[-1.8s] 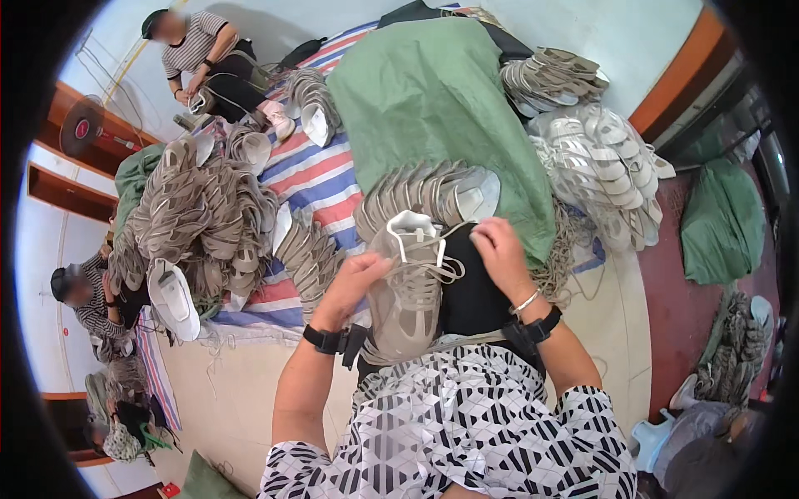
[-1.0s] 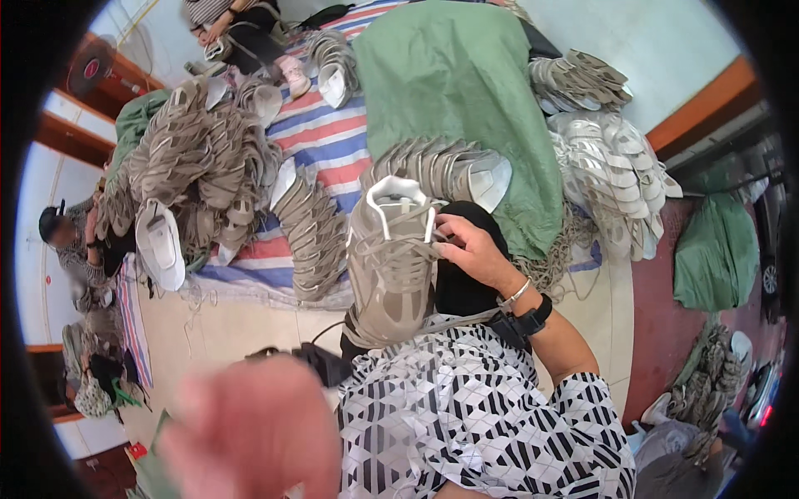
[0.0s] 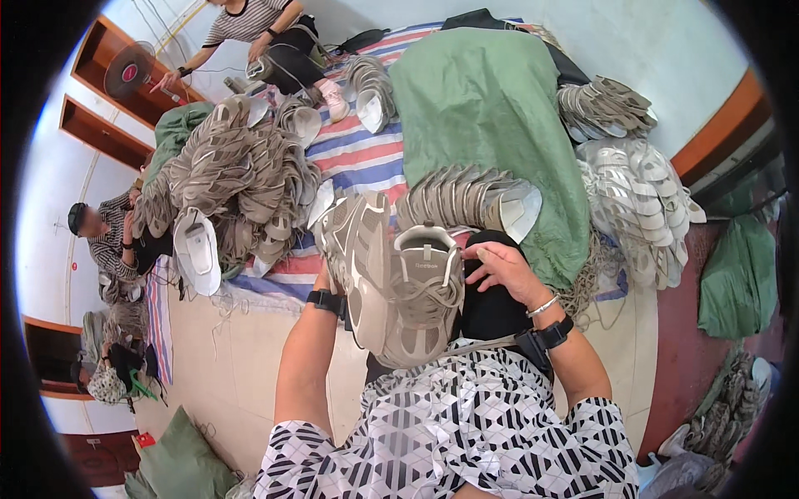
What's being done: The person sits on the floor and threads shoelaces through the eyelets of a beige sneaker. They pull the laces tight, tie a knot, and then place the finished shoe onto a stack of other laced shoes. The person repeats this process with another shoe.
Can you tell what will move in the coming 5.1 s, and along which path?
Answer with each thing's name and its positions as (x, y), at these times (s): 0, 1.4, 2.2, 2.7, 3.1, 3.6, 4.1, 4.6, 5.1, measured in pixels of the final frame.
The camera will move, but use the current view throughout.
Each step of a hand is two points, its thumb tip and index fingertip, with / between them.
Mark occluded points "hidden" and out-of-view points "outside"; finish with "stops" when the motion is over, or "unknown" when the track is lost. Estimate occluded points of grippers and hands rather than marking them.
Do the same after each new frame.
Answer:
beige laced sneaker: (356, 266) (373, 265) (406, 258) (406, 258) (406, 258) (397, 259) (392, 263) (404, 247) (394, 245)
beige laced sneaker: (422, 297) (377, 273) (383, 274) (385, 274) (392, 279) (400, 285) (405, 290) hidden hidden
nested stack of beige shoe uppers: (468, 202) (468, 202) (466, 201) (466, 197) (507, 187) (517, 202) (517, 198) (513, 190) (513, 190)
beige sneaker with white trim: (519, 210) (519, 210) (518, 212) (504, 201) (551, 185) (566, 209) (561, 207) (593, 214) (535, 177)
left hand: (346, 223)/(379, 222) (381, 254)/(381, 236) (409, 216)/(403, 214) (428, 207)/(421, 206) (468, 222)/(464, 211) (382, 265)/(372, 258) (408, 301)/(403, 291) (419, 279)/(413, 267) (440, 229)/(445, 208)
right hand: (482, 250)/(468, 252) (401, 243)/(362, 215) (516, 231)/(518, 235) (466, 193)/(466, 196) (496, 201)/(506, 198) (523, 215)/(534, 215) (522, 214)/(534, 214) (618, 195)/(611, 191) (616, 172)/(581, 154)

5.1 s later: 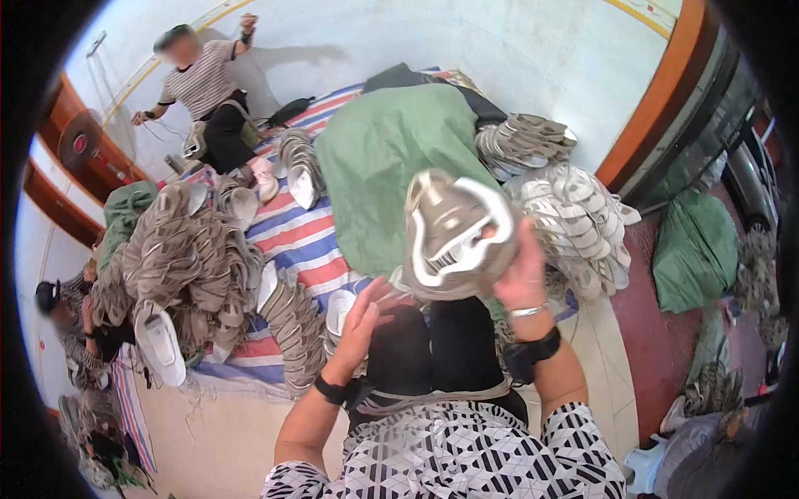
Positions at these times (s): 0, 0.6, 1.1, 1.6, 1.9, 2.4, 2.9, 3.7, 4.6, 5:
beige sneaker with white trim: (459, 237) (412, 346) (379, 315) (388, 347) (392, 355) stops
beige flat shoelace: hidden hidden hidden hidden hidden hidden hidden hidden (433, 402) (451, 355)
left hand: (377, 305)/(380, 283) (388, 352)/(379, 303) (377, 322)/(358, 311) (385, 318)/(364, 286) (391, 337)/(376, 306) (378, 314)/(376, 311) (371, 301)/(374, 294) (404, 345)/(375, 303) (425, 414)/(430, 402) (356, 393)/(360, 399)
right hand: (531, 221)/(496, 212) (392, 294)/(379, 310) (398, 292)/(400, 265) (401, 319)/(405, 308) (422, 323)/(421, 313) (414, 324)/(410, 309) (419, 330)/(416, 314) (422, 344)/(414, 322) (443, 405)/(451, 402) (565, 299)/(575, 302)

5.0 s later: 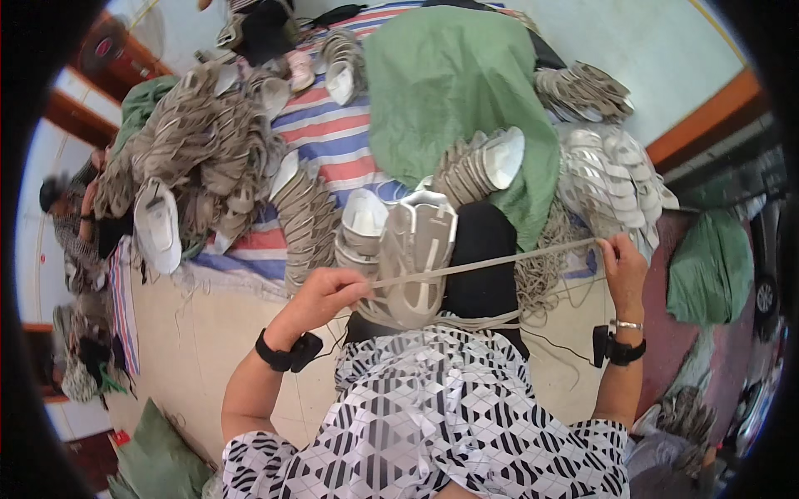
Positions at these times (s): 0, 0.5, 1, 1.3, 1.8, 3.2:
beige flat shoelace: (481, 264) (495, 270) (445, 281) (435, 264) (429, 275) (424, 277)
left hand: (366, 289)/(368, 299) (399, 294)/(397, 293) (430, 309)/(433, 302) (432, 320)/(435, 318) (415, 280)/(413, 273) (409, 281)/(417, 266)
right hand: (603, 241)/(612, 248) (584, 247)/(588, 235) (458, 278)/(456, 280) (433, 222)/(435, 227) (446, 272)/(448, 271) (429, 275)/(429, 278)

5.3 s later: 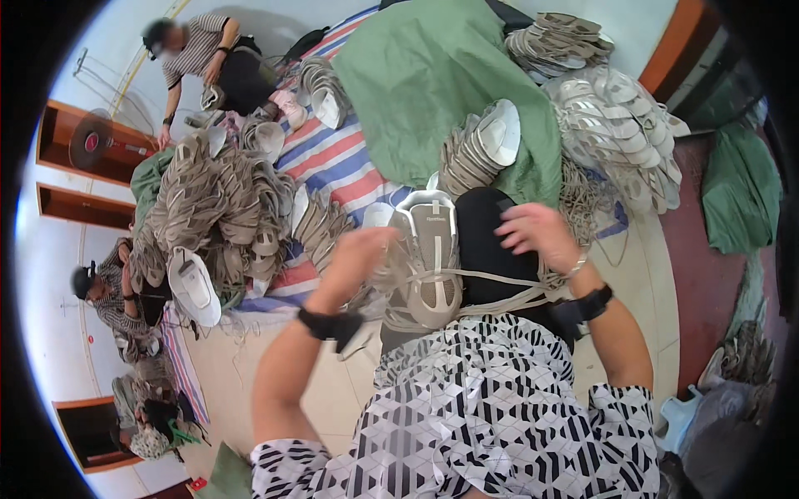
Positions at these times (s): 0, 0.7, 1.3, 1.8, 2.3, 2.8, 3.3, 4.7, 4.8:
beige flat shoelace: (456, 274) (452, 278) (454, 279) (444, 278) (420, 271) (439, 277) (440, 277) (456, 279) (457, 278)
left hand: (381, 238)/(393, 235) (442, 270)/(441, 273) (448, 274)/(446, 270) (428, 254)/(431, 245) (412, 181)/(420, 192) (407, 180)/(417, 183) (424, 208)/(417, 215) (453, 268)/(450, 265) (452, 269)/(449, 265)
right hand: (516, 221)/(507, 216) (462, 270)/(468, 269) (455, 281)/(455, 289) (455, 273)/(456, 267) (450, 269)/(450, 267) (463, 266)/(466, 266) stops

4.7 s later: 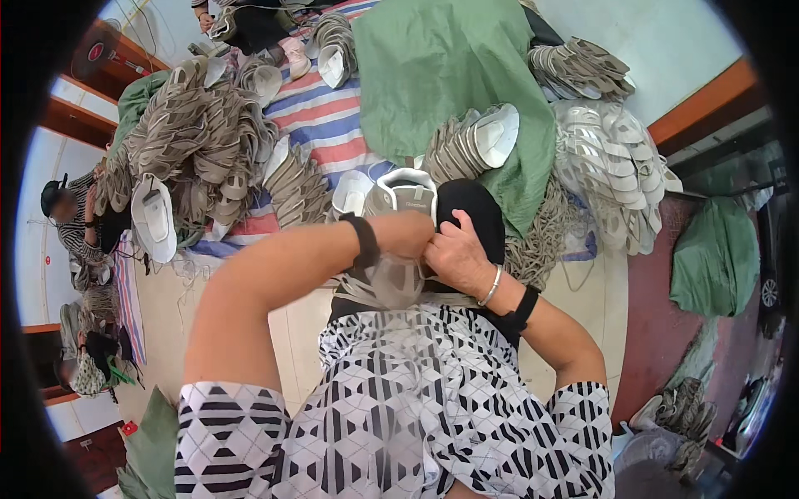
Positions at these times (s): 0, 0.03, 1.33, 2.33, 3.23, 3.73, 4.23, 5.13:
beige flat shoelace: (418, 264) (419, 264) (472, 253) (399, 243) (406, 252) (404, 252) (432, 245) (432, 237)
left hand: (417, 253)/(414, 249) (416, 254)/(413, 249) (366, 225)/(377, 228) (392, 244)/(392, 247) (391, 257)/(385, 251) (394, 263)/(388, 261) (396, 259)/(391, 258) (385, 260)/(381, 246)
right hand: (433, 254)/(431, 253) (433, 255)/(431, 254) (628, 216)/(628, 222) (398, 243)/(399, 253) (417, 211)/(413, 228) (411, 240)/(411, 256) (402, 259)/(399, 249) (399, 252)/(403, 247)

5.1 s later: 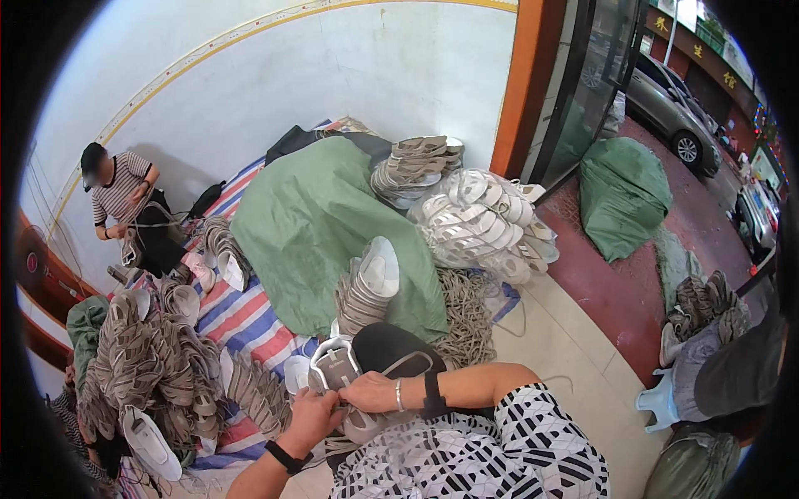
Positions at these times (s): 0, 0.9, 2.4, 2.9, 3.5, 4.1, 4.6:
beige sneaker with white trim: (342, 384) (329, 397) (330, 396) (336, 395) stops
beige flat shoelace: (368, 380) (343, 382) (409, 315) (365, 380) (367, 393) stops
left hand: (344, 414)/(335, 406) (315, 355)/(331, 359) (373, 354)/(381, 366) (344, 409)/(338, 400) (337, 416)/(340, 413) (354, 408)/(348, 406) (364, 411)/(363, 404)
right hand: (352, 404)/(353, 398) (323, 330)/(325, 343) unknown

